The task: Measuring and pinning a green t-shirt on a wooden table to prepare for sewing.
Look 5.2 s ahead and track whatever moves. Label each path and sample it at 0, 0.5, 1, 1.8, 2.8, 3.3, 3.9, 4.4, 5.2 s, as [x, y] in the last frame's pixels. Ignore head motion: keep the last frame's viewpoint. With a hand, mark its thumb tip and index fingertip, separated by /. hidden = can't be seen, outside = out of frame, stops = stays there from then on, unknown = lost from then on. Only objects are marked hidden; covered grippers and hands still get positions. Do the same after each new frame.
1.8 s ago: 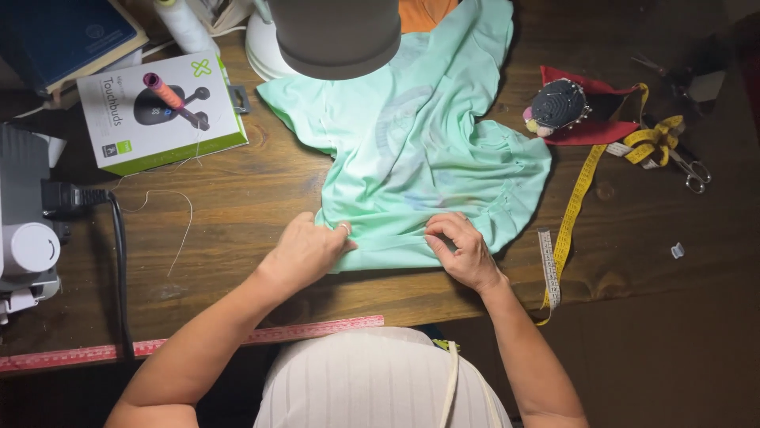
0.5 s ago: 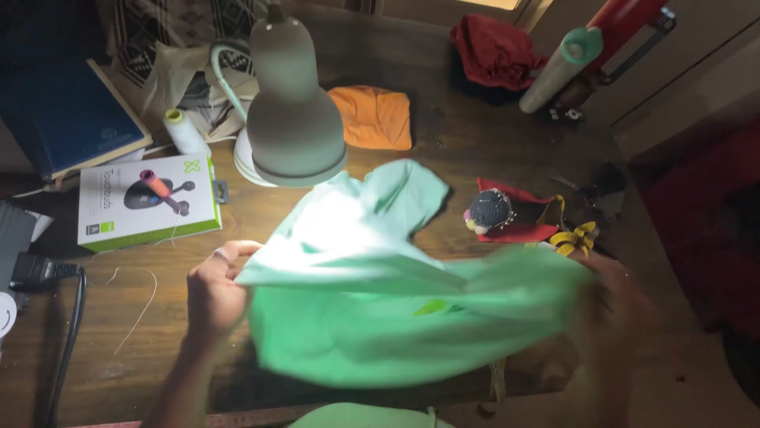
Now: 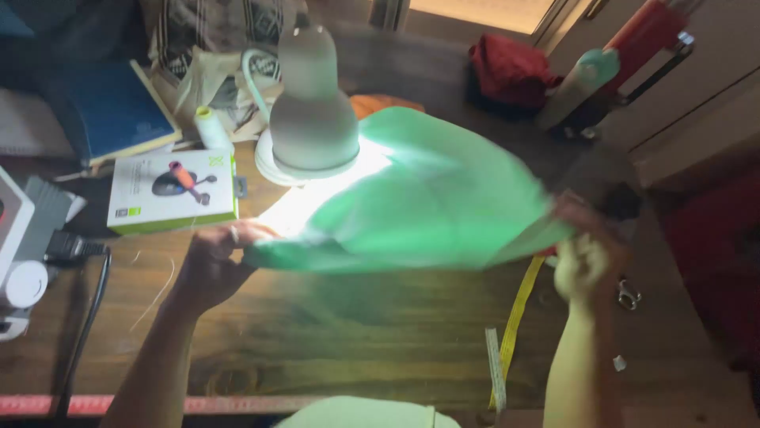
mint green t-shirt: [404, 202] [353, 268] [358, 258] [359, 253] stops
yellow tape measure: [524, 295] [524, 295] [524, 295] [524, 295] [524, 284] [517, 287] [502, 277] stops
left hand: [264, 244]/[270, 243] [284, 339]/[264, 325] [360, 325]/[371, 279] [352, 317]/[345, 316] [380, 357]/[389, 324] [348, 328]/[345, 318] [345, 313]/[346, 305] [356, 313]/[355, 305] [363, 311]/[356, 306]
right hand: [570, 228]/[561, 223] [442, 353]/[436, 338] [428, 302]/[420, 281] [416, 316]/[421, 315] [484, 357]/[503, 349] [470, 362]/[476, 361] [369, 343]/[373, 339] [365, 341]/[362, 335] [367, 353]/[371, 350]

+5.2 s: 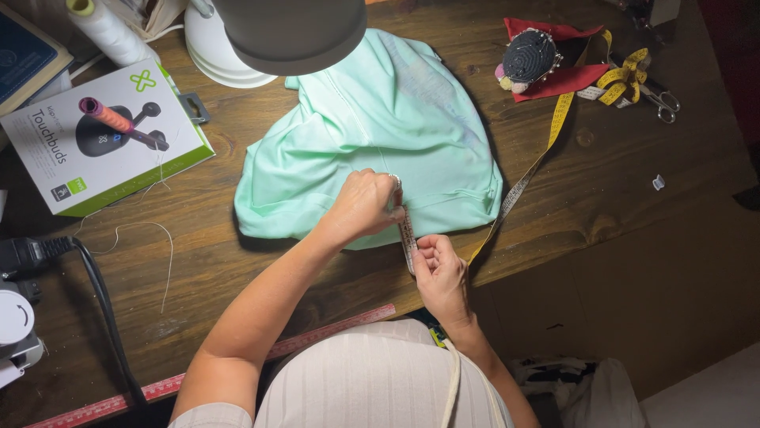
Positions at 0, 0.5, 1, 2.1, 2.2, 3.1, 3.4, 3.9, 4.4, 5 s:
small sewing pin: hidden hidden hidden hidden hidden hidden hidden [569, 61] [536, 37] [456, 144]
left hand: [402, 211]/[392, 208] [391, 203]/[389, 199] [394, 203]/[394, 198] [390, 202]/[390, 201] [390, 202]/[391, 202] [392, 231]/[395, 231] [397, 238]/[403, 229] [414, 218]/[406, 219] [417, 219]/[412, 207] [419, 219]/[411, 207]
right hand: [420, 252]/[422, 247] [409, 244]/[411, 242] [408, 246]/[409, 241] [406, 243]/[406, 232] [405, 243]/[403, 234] [531, 225]/[529, 214] [488, 209]/[489, 204] [566, 69]/[571, 59] [539, 35]/[543, 31] [475, 112]/[479, 112]

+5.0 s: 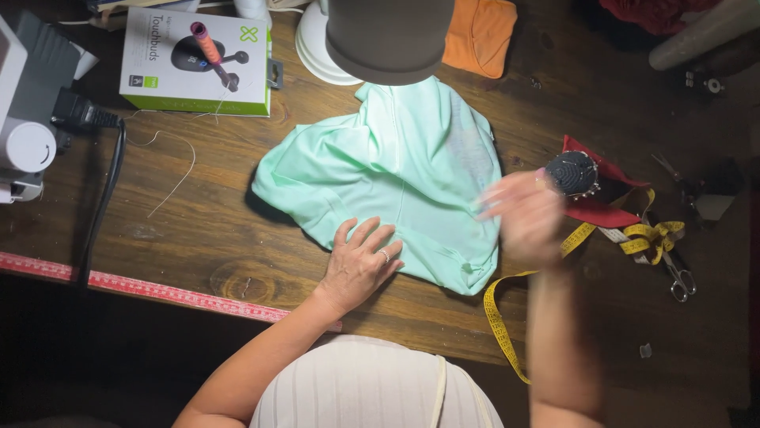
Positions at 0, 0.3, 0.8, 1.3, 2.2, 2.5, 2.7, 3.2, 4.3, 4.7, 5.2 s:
small sewing pin: [466, 214] [404, 241] [409, 216] [398, 225] [400, 227] [386, 231] [376, 234] [351, 241] stops
left hand: [401, 260]/[400, 245] [401, 261]/[401, 244] [402, 261]/[402, 245] [400, 261]/[391, 234] [389, 264]/[393, 234] [384, 264]/[390, 248] [405, 275]/[407, 261] [400, 287]/[411, 267] [370, 319]/[392, 267] [385, 316]/[400, 273] [406, 305]/[423, 280]
right hand: [493, 192]/[495, 193] [414, 226]/[412, 230] [410, 218]/[414, 220] [405, 226]/[407, 215] [411, 231]/[406, 222] [468, 252]/[462, 243] [464, 263]/[462, 254] [477, 256]/[482, 247] [517, 240]/[519, 238] [475, 269]/[472, 269] [441, 265]/[440, 254]

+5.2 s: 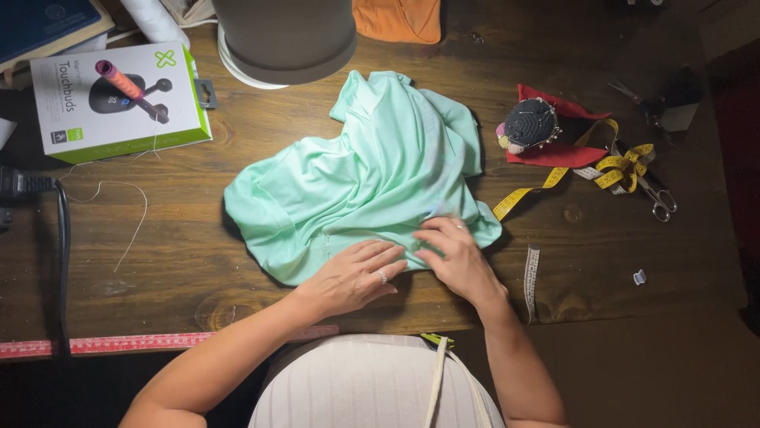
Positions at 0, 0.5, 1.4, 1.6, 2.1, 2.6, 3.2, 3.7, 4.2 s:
yellow tape measure: [546, 187] [546, 187] [538, 201] [541, 206] stops
left hand: [396, 293]/[406, 264] [393, 313]/[405, 272] [422, 250]/[412, 248] [441, 245]/[432, 229] [443, 220]/[461, 210] [423, 185]/[437, 157] [433, 217]/[445, 203] [452, 208]/[455, 190] [391, 276]/[406, 259]
right hand: [421, 245]/[418, 235] [427, 243]/[427, 232] [467, 267]/[471, 259] [495, 282]/[493, 274] [480, 240]/[490, 238] [467, 229]/[489, 225] [388, 277]/[401, 268] [386, 293]/[398, 275] [482, 274]/[486, 275]

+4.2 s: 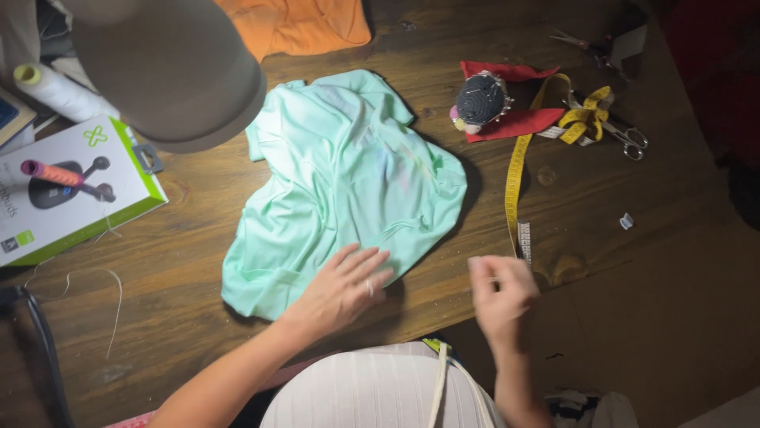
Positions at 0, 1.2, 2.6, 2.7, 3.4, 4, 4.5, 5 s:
left hand: [380, 289]/[390, 268] [386, 318]/[375, 284] [390, 289]/[387, 253] [388, 289]/[386, 254] [389, 290]/[380, 249] [394, 296]/[400, 264] [392, 297]/[397, 276] [396, 301]/[396, 277]
right hand: [469, 264]/[473, 263] [417, 266]/[418, 257] [410, 272]/[415, 266] [452, 263]/[456, 258] [404, 265]/[407, 263] [426, 271]/[413, 270] [401, 260]/[393, 258] [437, 236]/[434, 229]

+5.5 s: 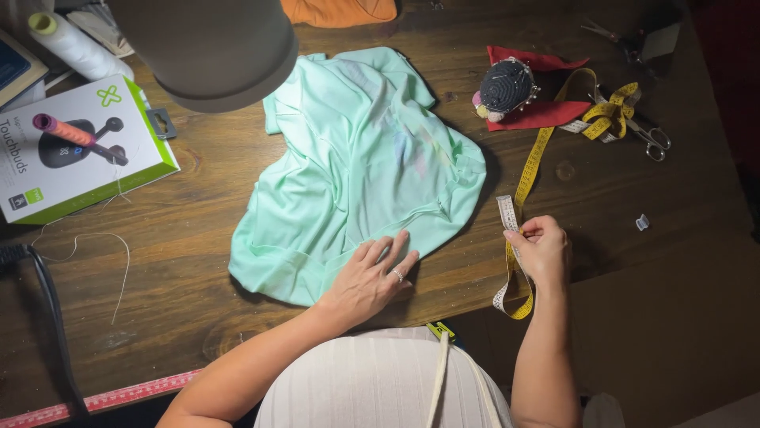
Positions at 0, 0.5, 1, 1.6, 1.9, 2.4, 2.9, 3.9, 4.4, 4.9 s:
small sewing pin: hidden hidden hidden hidden hidden hidden hidden [532, 95] [521, 99] [543, 113]
left hand: [412, 282]/[416, 253] [415, 316]/[418, 253] [417, 314]/[416, 249] [420, 312]/[417, 243] [422, 310]/[420, 242] [422, 312]/[419, 243] [420, 299]/[413, 238] [423, 307]/[430, 254] [423, 306]/[430, 255] [419, 312]/[426, 256]
right hand: [508, 235]/[525, 228] [517, 229]/[520, 224] [431, 247]/[430, 241] [426, 247]/[425, 242] [428, 245]/[427, 239] [439, 259]/[443, 252] [536, 246]/[540, 242] [530, 103]/[545, 91] [521, 101]/[531, 96] [540, 118]/[547, 120]

